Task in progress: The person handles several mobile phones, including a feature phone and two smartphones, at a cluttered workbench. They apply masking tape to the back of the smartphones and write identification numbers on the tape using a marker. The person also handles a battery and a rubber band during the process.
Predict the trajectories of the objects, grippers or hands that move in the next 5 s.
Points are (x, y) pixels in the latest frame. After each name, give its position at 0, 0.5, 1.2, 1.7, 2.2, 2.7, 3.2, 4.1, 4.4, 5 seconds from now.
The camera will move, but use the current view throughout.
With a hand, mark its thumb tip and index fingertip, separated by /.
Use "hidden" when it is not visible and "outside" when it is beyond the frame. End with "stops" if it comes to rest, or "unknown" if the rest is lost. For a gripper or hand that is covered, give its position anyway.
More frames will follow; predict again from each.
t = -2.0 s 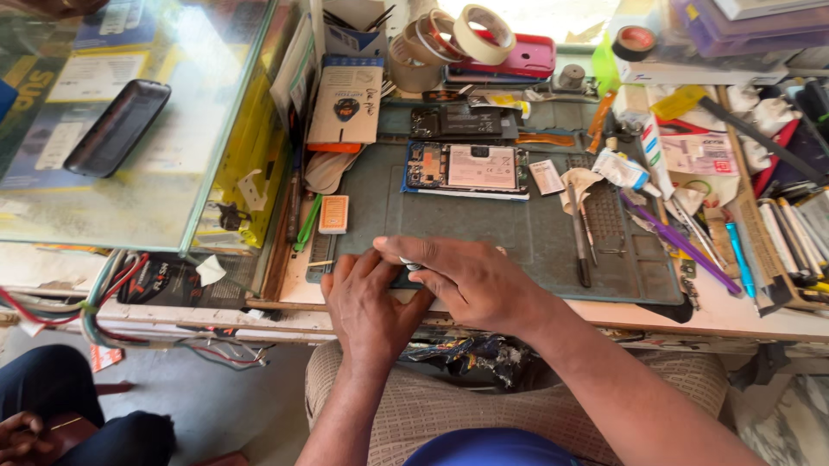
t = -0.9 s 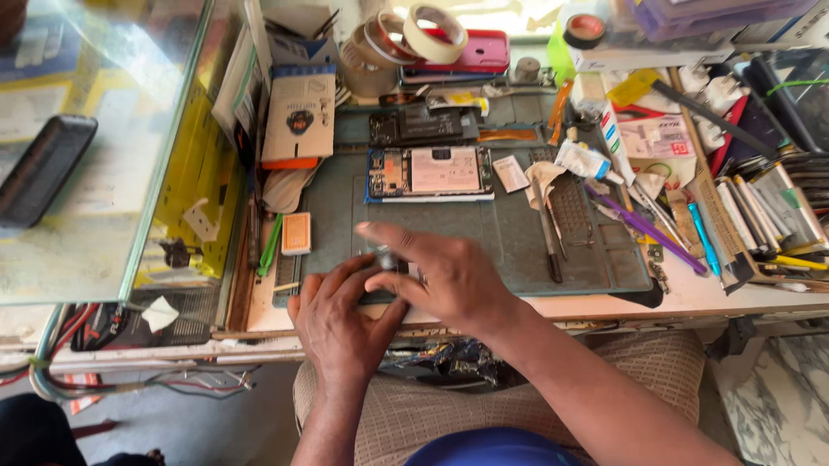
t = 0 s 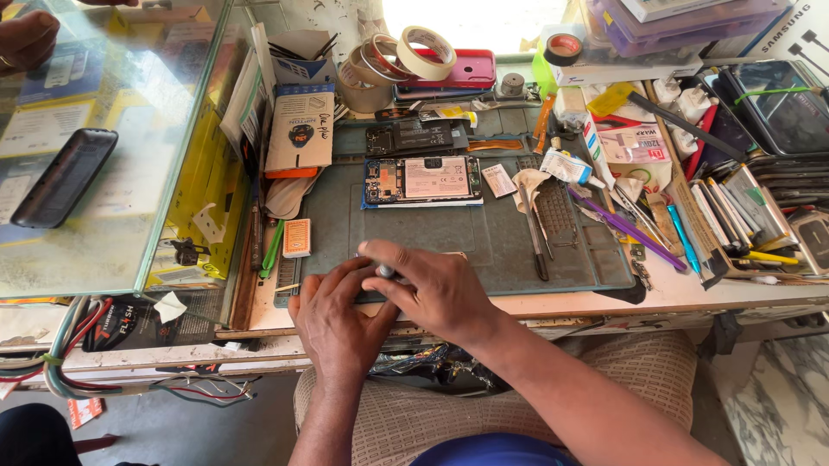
gray precision screwdriver: (385, 271) (554, 166) (573, 186) (555, 210) stops
keypad feature phone: (417, 272) (427, 270) (432, 275) (432, 275) (432, 275) (432, 275) (432, 272) (416, 312) (425, 332) (442, 352)
small white phone battery: (499, 180) (499, 180) (499, 180) (499, 180) (499, 180) (499, 180) (502, 181) (528, 275) (502, 321) (448, 367)
left hand: (395, 296)/(375, 273) (401, 292)/(376, 267) outside (365, 294)/(358, 275) (373, 265)/(373, 253) (403, 275)/(384, 247) (426, 298)/(397, 251) (395, 268)/(405, 244) (394, 274)/(423, 261) (413, 281)/(460, 283)
right hand: (371, 287)/(368, 242) (544, 179)/(549, 128) (546, 188)/(554, 160) (484, 172)/(483, 146) (445, 87)/(444, 48) (480, 131)/(475, 108) (513, 200)/(496, 155) (548, 292)/(539, 263) (510, 328)/(506, 312) (454, 373)/(450, 344)

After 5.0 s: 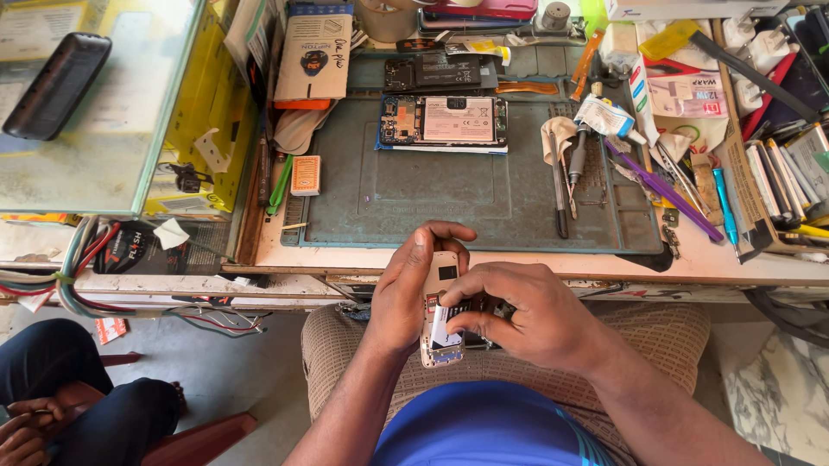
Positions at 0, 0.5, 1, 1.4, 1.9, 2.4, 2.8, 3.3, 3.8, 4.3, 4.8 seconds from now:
keypad feature phone: (442, 308) (437, 303) (457, 276) (435, 286) (385, 316) (323, 346) (345, 311) (426, 289) (437, 293) (445, 284) (439, 285)
small white phone battery: (446, 324) (440, 304) (472, 293) (445, 301) (389, 330) (325, 362) (345, 324) (427, 302) (439, 306) (447, 293) (443, 290)
black phone back cover: (57, 85) (57, 85) (57, 85) (57, 85) (57, 85) (60, 91) (259, 154) (490, 275) (516, 279) (509, 285) (526, 262)
left hand: (416, 231)/(467, 238) (417, 229)/(435, 214) (458, 260)/(471, 245) (441, 269)/(450, 252) (384, 298)/(398, 265) (280, 335)/(324, 288) (284, 299)/(346, 256) (402, 265)/(439, 230) (365, 266)/(454, 233) (385, 250)/(453, 221) (398, 251)/(442, 221)
right hand: (452, 331)/(450, 301) (449, 355)/(438, 282) (473, 346)/(480, 265) (510, 297)/(516, 263) (415, 243)/(399, 207) (112, 96)/(78, 75) (313, 164)/(308, 140) (518, 292)/(520, 280) (541, 297)/(540, 284) (537, 285)/(532, 257) (549, 261)/(543, 221)

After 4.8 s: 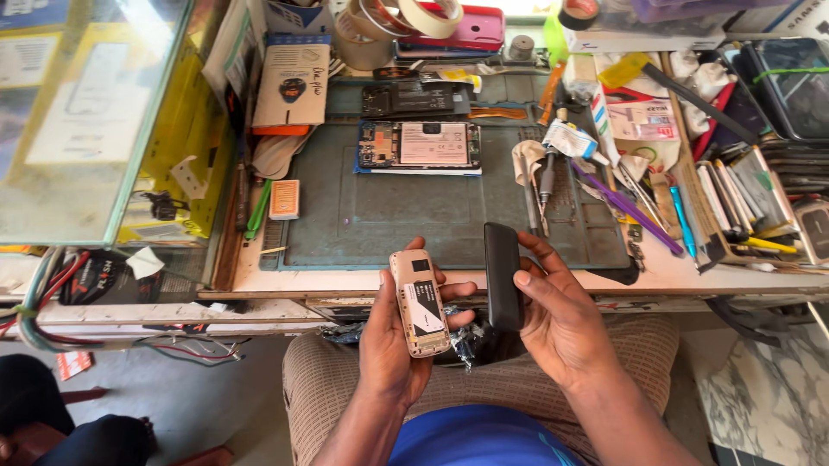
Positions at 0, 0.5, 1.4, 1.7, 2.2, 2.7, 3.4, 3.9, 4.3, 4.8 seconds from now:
keypad feature phone: (420, 303) (421, 302) (425, 304) (424, 310) (428, 317) (435, 325) (456, 334) (469, 317) (452, 346) (447, 322)
black phone back cover: (503, 277) (505, 270) (489, 288) (452, 303) (434, 315) (439, 323) (454, 342) (462, 328) hidden hidden
left hand: (378, 271)/(420, 240) (381, 271)/(421, 240) (460, 316)/(436, 252) (425, 312)/(415, 250) (450, 316)/(421, 254) (451, 326)/(448, 272) (427, 344)/(435, 321) (421, 321)/(434, 291) (411, 324)/(433, 315) (427, 294)/(436, 267)
right hand: (525, 276)/(517, 237) (525, 271)/(524, 231) (528, 301)/(527, 248) (473, 358)/(483, 302) (446, 369)/(459, 321) (467, 356)/(457, 325) (490, 352)/(485, 313) (491, 341)/(499, 304) (480, 362)/(450, 334) (469, 340)/(445, 323)

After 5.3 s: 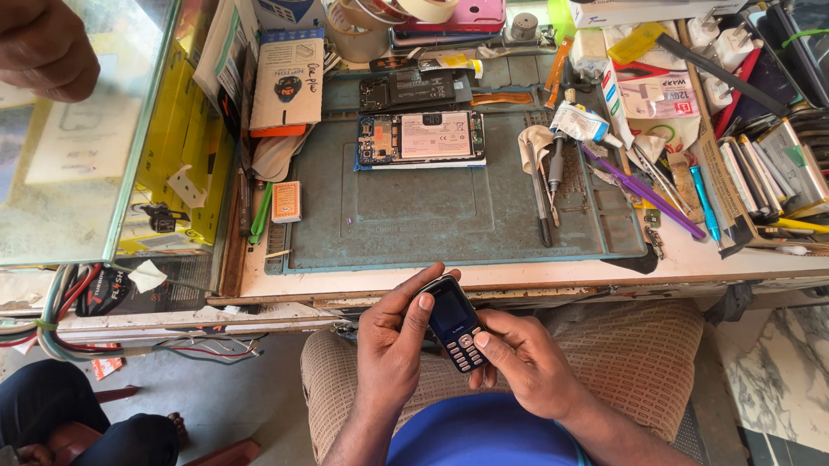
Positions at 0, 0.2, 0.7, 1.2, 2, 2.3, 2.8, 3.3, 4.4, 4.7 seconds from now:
keypad feature phone: (455, 324) (456, 324) (471, 273) (494, 295) (493, 209) (490, 208) (490, 210) (489, 211) outside outside
left hand: (426, 297)/(438, 266) (426, 299)/(437, 268) (540, 365)/(559, 302) (451, 273)/(467, 229) (462, 235)/(454, 189) (471, 243)/(458, 191) (472, 251)/(458, 193) (471, 254)/(456, 195) outside outside
right hand: (477, 334)/(454, 329) (479, 334)/(457, 333) (501, 321)/(484, 318) (519, 311)/(494, 297) (510, 224)/(493, 222) (508, 225)/(493, 229) (510, 225)/(493, 229) (510, 225)/(492, 230) (486, 247)/(475, 220) (487, 250)/(477, 225)

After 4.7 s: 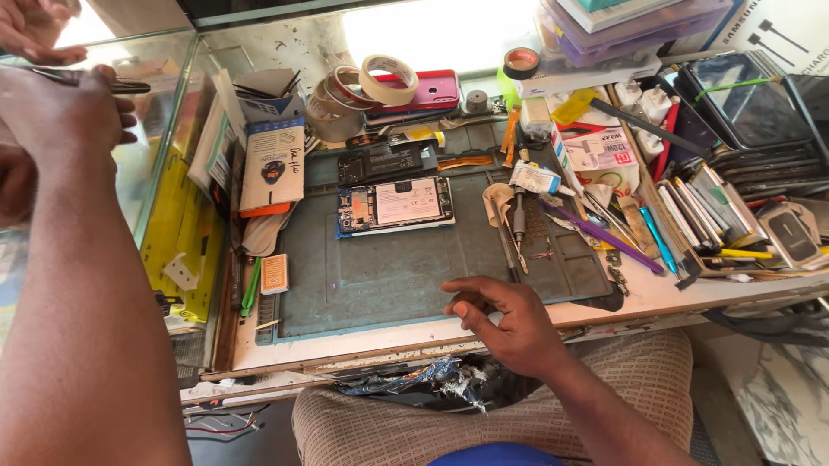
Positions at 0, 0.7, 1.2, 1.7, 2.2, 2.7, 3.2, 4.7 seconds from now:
keypad feature phone: (93, 82) (130, 63) hidden hidden hidden hidden hidden hidden
black smartphone with green rubber band: (738, 100) (738, 100) (738, 100) (738, 83) (509, 337) (516, 360) (574, 140) (577, 149)
blue smartphone: hidden hidden hidden hidden (452, 304) (333, 308) (388, 343) (420, 305)
left hand: (104, 67)/(92, 74) (200, 88)/(140, 73) (415, 290)/(407, 267) (417, 290)/(410, 269) (482, 330)/(467, 259) (277, 301)/(318, 253) (322, 309)/(381, 271) (400, 304)/(358, 263)
right hand: (458, 309)/(447, 286) (455, 310)/(447, 287) (723, 111)/(746, 90) (716, 107)/(796, 50) (498, 382)/(498, 293) (508, 405)/(519, 329) (558, 162)/(587, 130) (432, 404)/(431, 311)

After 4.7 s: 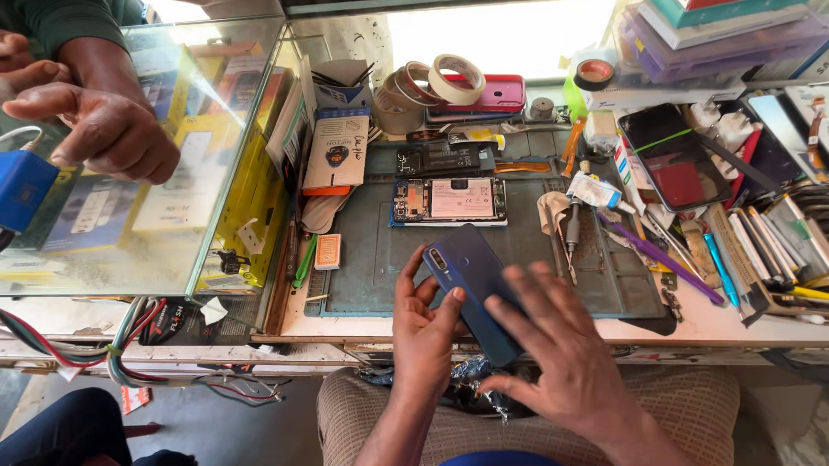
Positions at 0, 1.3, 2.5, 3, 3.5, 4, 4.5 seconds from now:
blue smartphone: (479, 294) (491, 288) (522, 301) (514, 308) (503, 313) (499, 314) (508, 307)
left hand: (458, 291)/(420, 247) (472, 300)/(435, 244) (521, 302)/(472, 222) (548, 311)/(457, 221) (530, 315)/(452, 219) (530, 316)/(449, 225) (538, 308)/(457, 227)
right hand: (482, 390)/(496, 298) (502, 355)/(512, 297) (580, 339)/(532, 316) (570, 353)/(528, 319) (551, 366)/(514, 322) (545, 365)/(508, 323) (565, 347)/(519, 318)

